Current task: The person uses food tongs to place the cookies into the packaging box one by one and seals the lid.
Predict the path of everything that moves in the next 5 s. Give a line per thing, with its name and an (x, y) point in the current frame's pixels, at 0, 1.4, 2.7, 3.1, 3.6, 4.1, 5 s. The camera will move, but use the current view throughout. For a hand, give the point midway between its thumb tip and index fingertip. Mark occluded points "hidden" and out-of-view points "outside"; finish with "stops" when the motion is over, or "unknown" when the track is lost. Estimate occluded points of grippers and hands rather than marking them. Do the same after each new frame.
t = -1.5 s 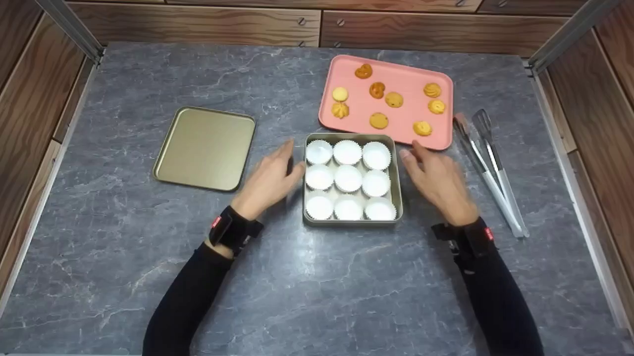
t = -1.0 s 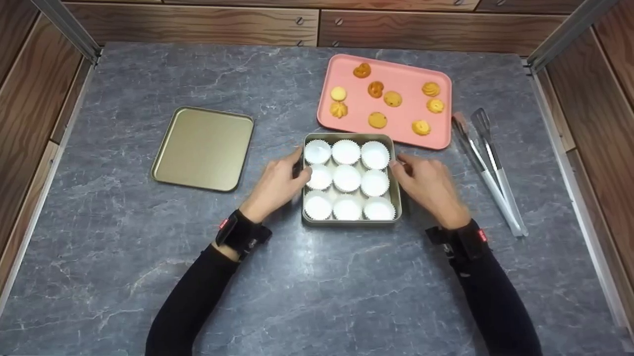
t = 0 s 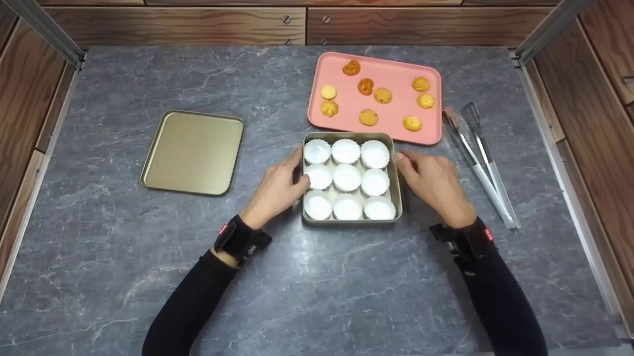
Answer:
metal food tongs: (482, 166) (482, 164) (462, 159) (462, 160) (463, 160) (457, 160) (405, 172)
yellow swirl cookie: (412, 124) (412, 124) (412, 124) (415, 123) (416, 121) (405, 112) (341, 139)
right hand: (408, 167) (483, 174) (459, 169) (456, 167) (455, 164) (451, 163) (401, 173)

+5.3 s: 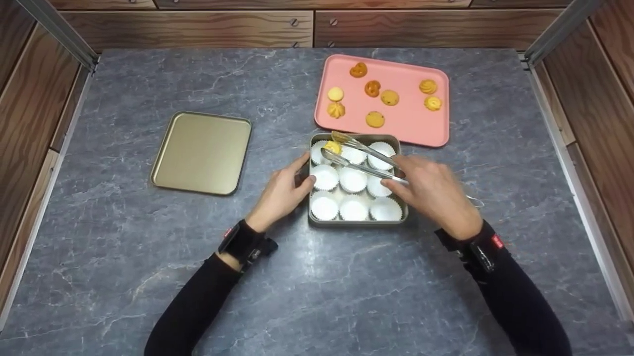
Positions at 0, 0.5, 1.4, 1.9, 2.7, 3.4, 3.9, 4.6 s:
metal food tongs: (398, 173) (386, 170) (408, 168) (436, 144) (435, 145) (435, 146) (439, 145) (453, 150)
yellow swirl cookie: (333, 148) (325, 151) (323, 160) stops
round chocolate chip cookie: (375, 120) (375, 120) (375, 120) (375, 120) (375, 120) (376, 119) (380, 115) (389, 109)
right hand: (394, 179) (383, 180) (404, 167) (431, 144) (431, 152) (429, 157) (434, 154) (447, 152)

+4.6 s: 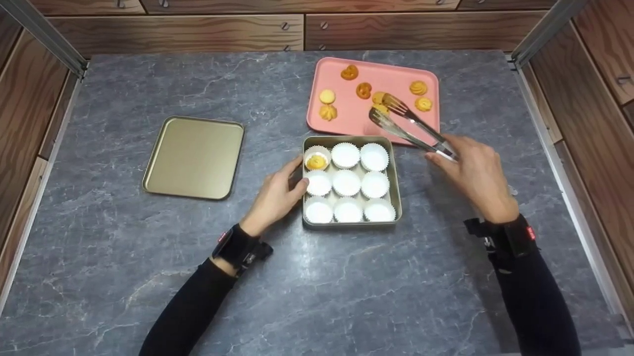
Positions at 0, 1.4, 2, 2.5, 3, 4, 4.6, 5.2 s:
metal food tongs: (444, 150) (424, 173) (419, 173) (416, 172) (413, 172) (430, 153) (407, 128) (388, 124)
round chocolate chip cookie: (380, 111) (352, 148) (350, 151) (348, 152) (344, 157) (339, 161) stops
right hand: (438, 152) (419, 179) (415, 179) (411, 178) (409, 179) (426, 157) (404, 140) (389, 139)

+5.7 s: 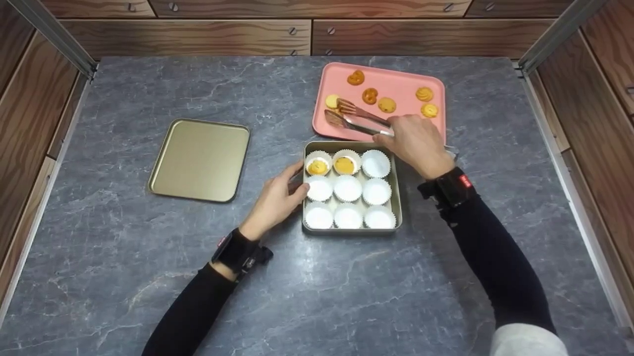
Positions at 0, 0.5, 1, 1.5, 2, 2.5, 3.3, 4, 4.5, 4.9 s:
metal food tongs: (392, 131) (407, 132) (407, 132) (412, 134) (421, 140) (410, 139) (422, 143) (442, 151) (447, 175) (449, 178)
golden flower-shaped cookie: (335, 117) (351, 117) (351, 117) (355, 120) (355, 120) (358, 116) (365, 117) (378, 118) (376, 142) (376, 148)
right hand: (391, 145) (406, 147) (406, 147) (410, 148) (419, 153) (409, 151) (418, 151) (435, 158) (439, 177) (441, 184)

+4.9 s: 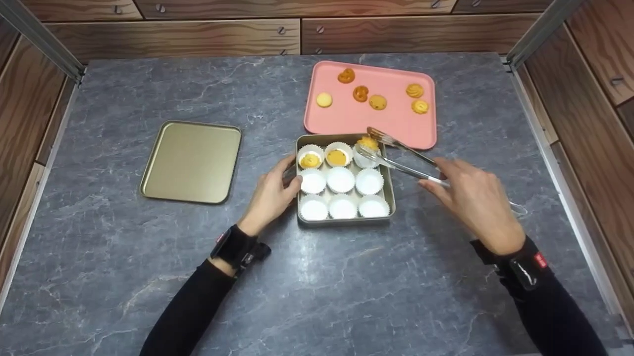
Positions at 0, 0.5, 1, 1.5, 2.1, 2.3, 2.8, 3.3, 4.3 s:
metal food tongs: (440, 173) (440, 176) (436, 173) (434, 171) (431, 148) (436, 140) (433, 136) stops
golden flower-shaped cookie: (368, 145) (369, 150) (368, 151) (365, 158) stops
round chocolate chip cookie: (377, 102) (377, 102) (377, 102) (377, 102) (377, 102) (377, 102) (377, 102) (378, 101) (366, 111)
right hand: (432, 178) (430, 179) (428, 177) (427, 177) (429, 154) (434, 143) stops

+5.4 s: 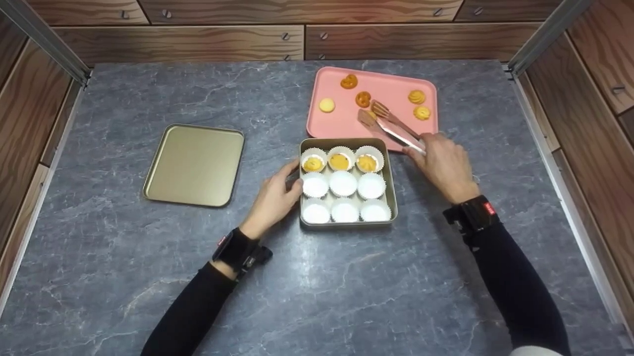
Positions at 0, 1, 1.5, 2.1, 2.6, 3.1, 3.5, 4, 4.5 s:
metal food tongs: (419, 146) (422, 150) (423, 148) (428, 148) (419, 145) (425, 146) (430, 150) (418, 168) (400, 186)
round chocolate chip cookie: (369, 117) (370, 119) (370, 116) (369, 115) (371, 112) (373, 112) (373, 109) (350, 133) (326, 167)
right hand: (420, 155) (420, 158) (422, 155) (426, 157) (419, 152) (424, 153) (426, 155) (413, 171) (398, 192)

